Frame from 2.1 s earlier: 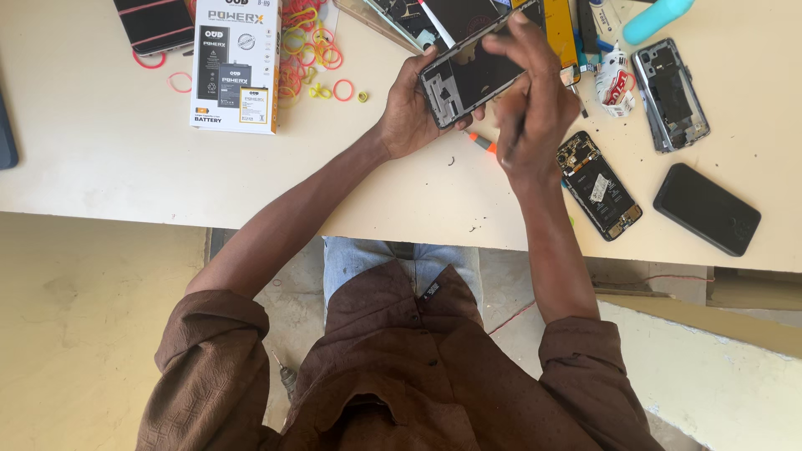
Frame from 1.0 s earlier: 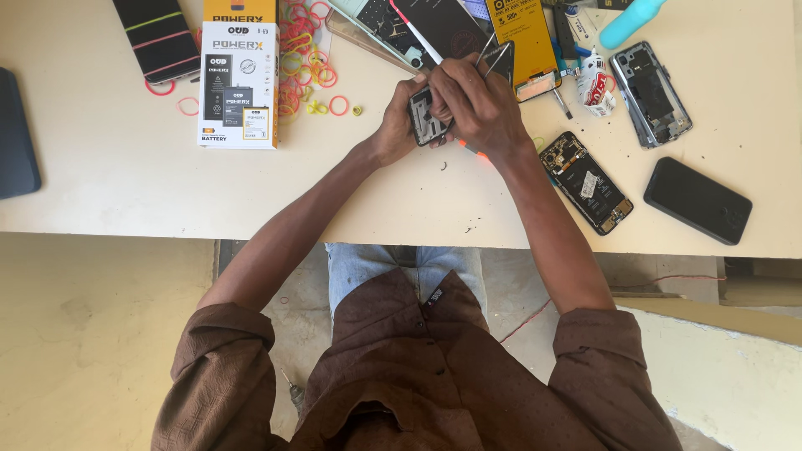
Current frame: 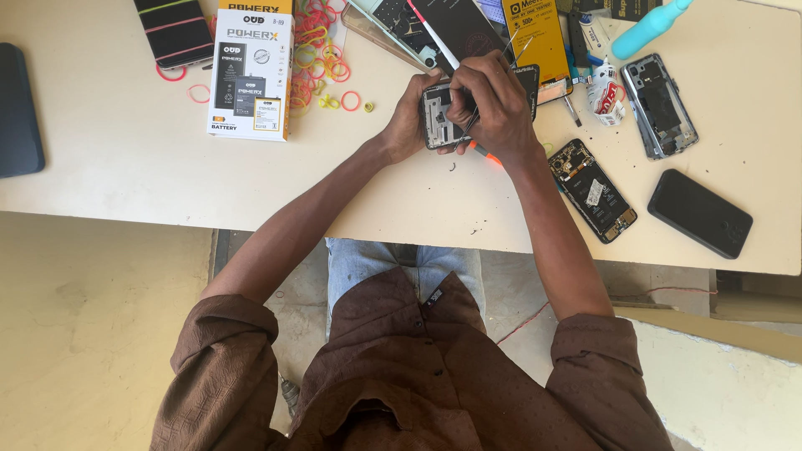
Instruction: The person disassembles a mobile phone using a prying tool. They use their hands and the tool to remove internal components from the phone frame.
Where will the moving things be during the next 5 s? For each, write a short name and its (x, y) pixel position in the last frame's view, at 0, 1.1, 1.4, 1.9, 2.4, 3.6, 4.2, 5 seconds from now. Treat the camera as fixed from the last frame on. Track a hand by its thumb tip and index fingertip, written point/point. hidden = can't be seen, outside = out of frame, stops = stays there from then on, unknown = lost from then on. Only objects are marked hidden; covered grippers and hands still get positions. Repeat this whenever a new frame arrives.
black and silver phone frame: (480, 108) (478, 105) (479, 102) (476, 93) (472, 82) (461, 65) (450, 53) (444, 47)
black metal tweezers: (487, 98) (490, 112) (495, 115) (493, 124) (489, 128) (485, 135) (480, 138) (473, 150)
left hand: (432, 66)/(459, 111) (433, 65)/(468, 100) (432, 66)/(467, 100) (425, 61)/(461, 95) (417, 56)/(445, 83) (401, 43)/(436, 65) (388, 34)/(428, 47) (385, 33)/(435, 50)
right hand: (446, 94)/(458, 85) (455, 86)/(468, 80) (457, 92)/(469, 84) (455, 99)/(468, 94) (452, 105)/(465, 99) (444, 118)/(454, 114) (441, 123)/(449, 120) (435, 146)/(441, 142)

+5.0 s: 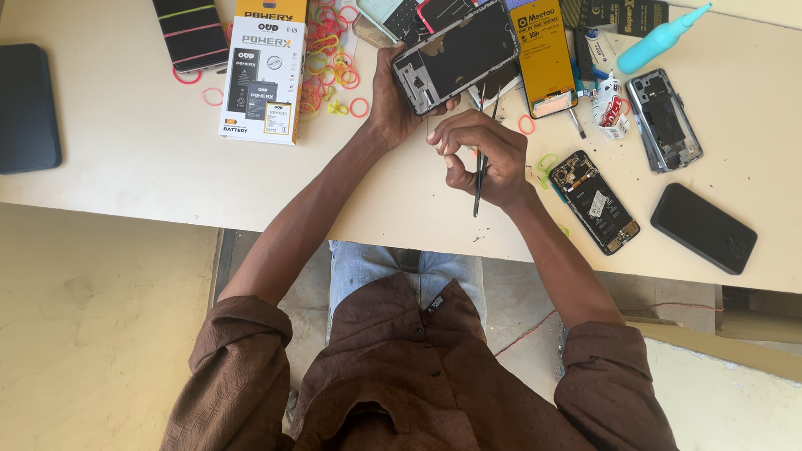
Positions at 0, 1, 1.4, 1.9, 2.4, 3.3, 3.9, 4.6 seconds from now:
black and silver phone frame: (455, 56) (437, 39) (463, 68) (470, 107) (472, 93) (473, 100) (473, 102) (472, 93)
black metal tweezers: (481, 158) (479, 177) (521, 137) (526, 151) (514, 123) (475, 137) (481, 135) (472, 139)
left hand: (397, 41)/(446, 59) (377, 32)/(430, 46) (400, 33)/(457, 61) (437, 50)/(479, 75) (440, 66)/(474, 59) (445, 69)/(474, 70) (448, 68)/(480, 67) (437, 74)/(465, 72)
right hand: (444, 152)/(450, 149) (439, 176)/(445, 174) (483, 114)/(498, 117) (485, 143)/(499, 139) (529, 142)/(513, 104) (452, 123)/(463, 122) (455, 120)/(468, 123) (452, 112)/(462, 123)

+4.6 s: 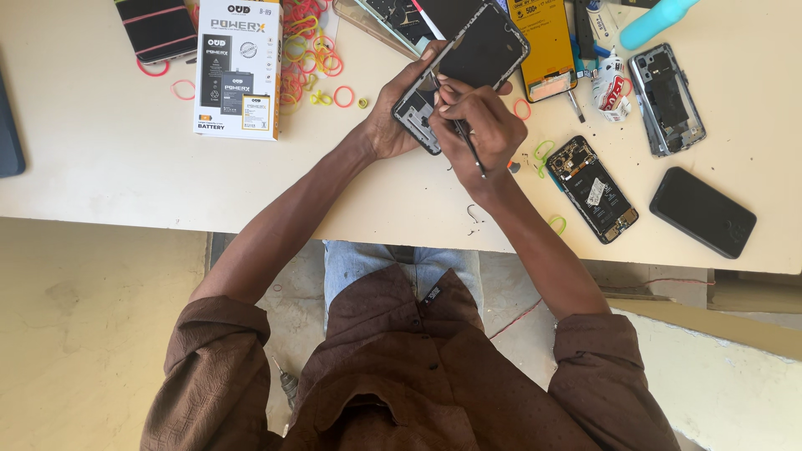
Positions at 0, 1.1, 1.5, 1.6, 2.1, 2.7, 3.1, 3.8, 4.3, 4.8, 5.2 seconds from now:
black metal tweezers: (460, 127) (469, 116) (454, 125) (453, 128) (468, 120) (450, 129) (442, 129) (459, 125) stops
left hand: (421, 56)/(451, 53) (423, 57)/(451, 46) (421, 55)/(448, 63) (419, 57)/(448, 46) (437, 84)/(444, 46) (421, 57)/(450, 70) (420, 49)/(455, 67) (420, 52)/(450, 54) (424, 55)/(454, 65) stops

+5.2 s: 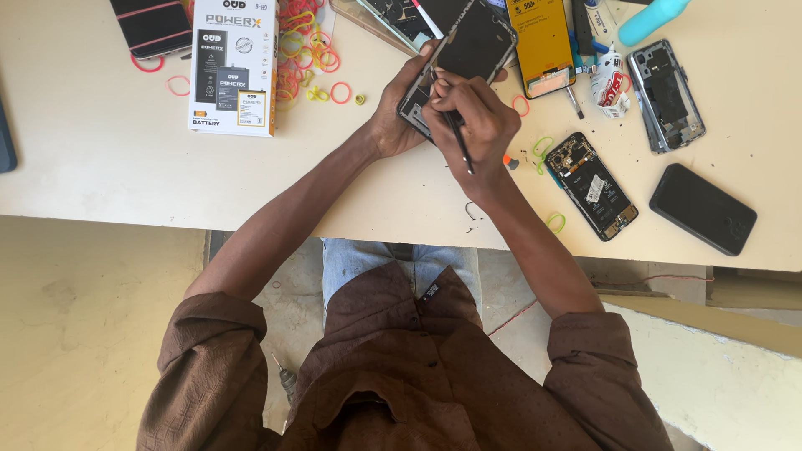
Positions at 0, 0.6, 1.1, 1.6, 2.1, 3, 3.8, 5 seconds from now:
black and silver phone frame: (457, 69) (457, 72) (456, 69) (453, 67) (447, 74) (456, 102) (452, 101) (448, 104)
black metal tweezers: (452, 121) (460, 119) (451, 120) (440, 122) (497, 101) (487, 86) (491, 85) (489, 107)
left hand: (421, 54)/(456, 63) (423, 48)/(453, 66) (421, 51)/(452, 70) (416, 53)/(449, 73) (415, 47)/(451, 54) (435, 55)/(458, 99) (438, 58)/(463, 94) (437, 56)/(461, 72)
right hand: (436, 95)/(445, 103) (439, 89)/(450, 98) (432, 96)/(441, 101) (428, 95)/(434, 90) (493, 68)/(484, 53) (452, 77)/(453, 70) (446, 87)/(457, 76) (450, 87)/(462, 85)

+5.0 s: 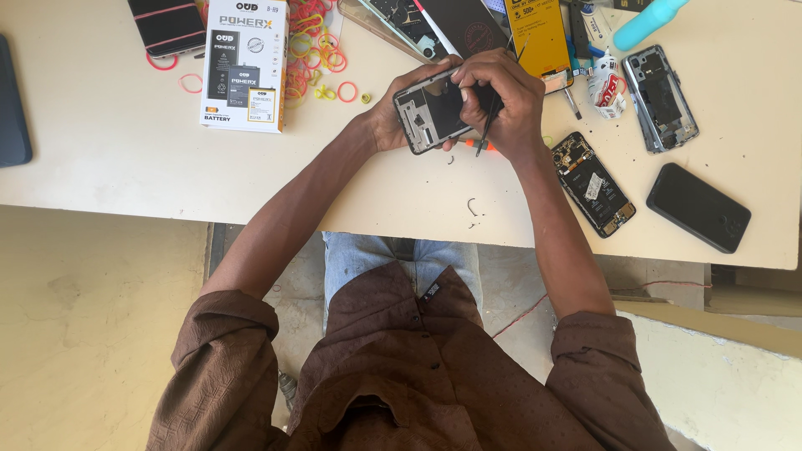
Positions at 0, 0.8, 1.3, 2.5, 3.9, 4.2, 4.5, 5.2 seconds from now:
black and silver phone frame: (454, 103) (452, 97) (451, 90) (448, 78) (445, 89) (450, 97) (456, 108) (457, 107)
black metal tweezers: (495, 105) (499, 119) (501, 123) (503, 135) (567, 95) (523, 96) (516, 96) (513, 98)
left hand: (444, 55)/(467, 71) (437, 55)/(465, 69) (431, 53)/(459, 54) (417, 49)/(447, 40) (428, 41)/(486, 62) (432, 51)/(471, 75) (444, 66)/(472, 76) (446, 56)/(478, 98)
right hand: (457, 85)/(469, 83) (460, 95)/(469, 92) (460, 102)/(468, 98) (462, 117)/(470, 110) (544, 41)/(542, 53) (462, 83)/(471, 55) (461, 80)/(471, 66) (476, 76)/(470, 61)

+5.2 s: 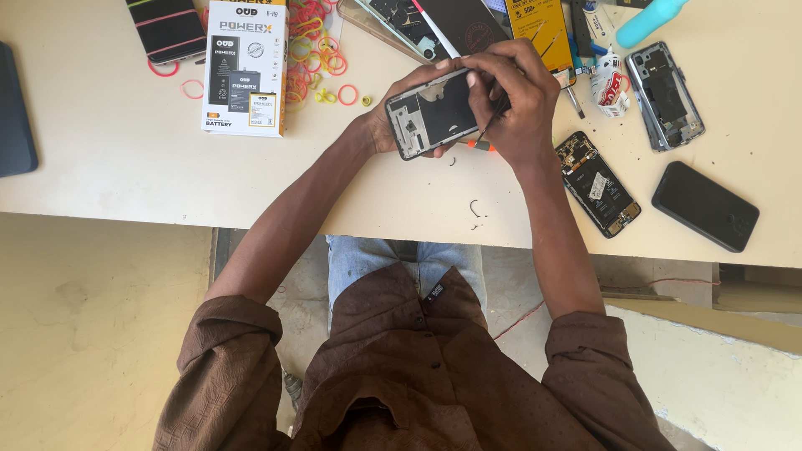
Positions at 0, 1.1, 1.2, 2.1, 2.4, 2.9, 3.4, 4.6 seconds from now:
black and silver phone frame: (456, 105) (448, 89) (450, 83) (449, 78) (449, 99) (451, 107) (452, 107) (456, 100)
black metal tweezers: (513, 95) (501, 96) (501, 95) (520, 82) (492, 98) (485, 118) (485, 118) (464, 128)
left hand: (444, 54)/(478, 95) (430, 44)/(460, 29) (427, 41)/(449, 10) (410, 28)/(450, 28) (414, 34)/(468, 52) (430, 53)/(477, 58) (427, 65)/(474, 63) (432, 88)/(458, 58)
right hand: (474, 74)/(468, 58) (466, 93)/(487, 87) (469, 88)/(485, 84) (483, 77)/(498, 66) (463, 86)/(470, 79) (458, 103)/(465, 96) (458, 106)/(464, 102) (450, 103)/(454, 107)

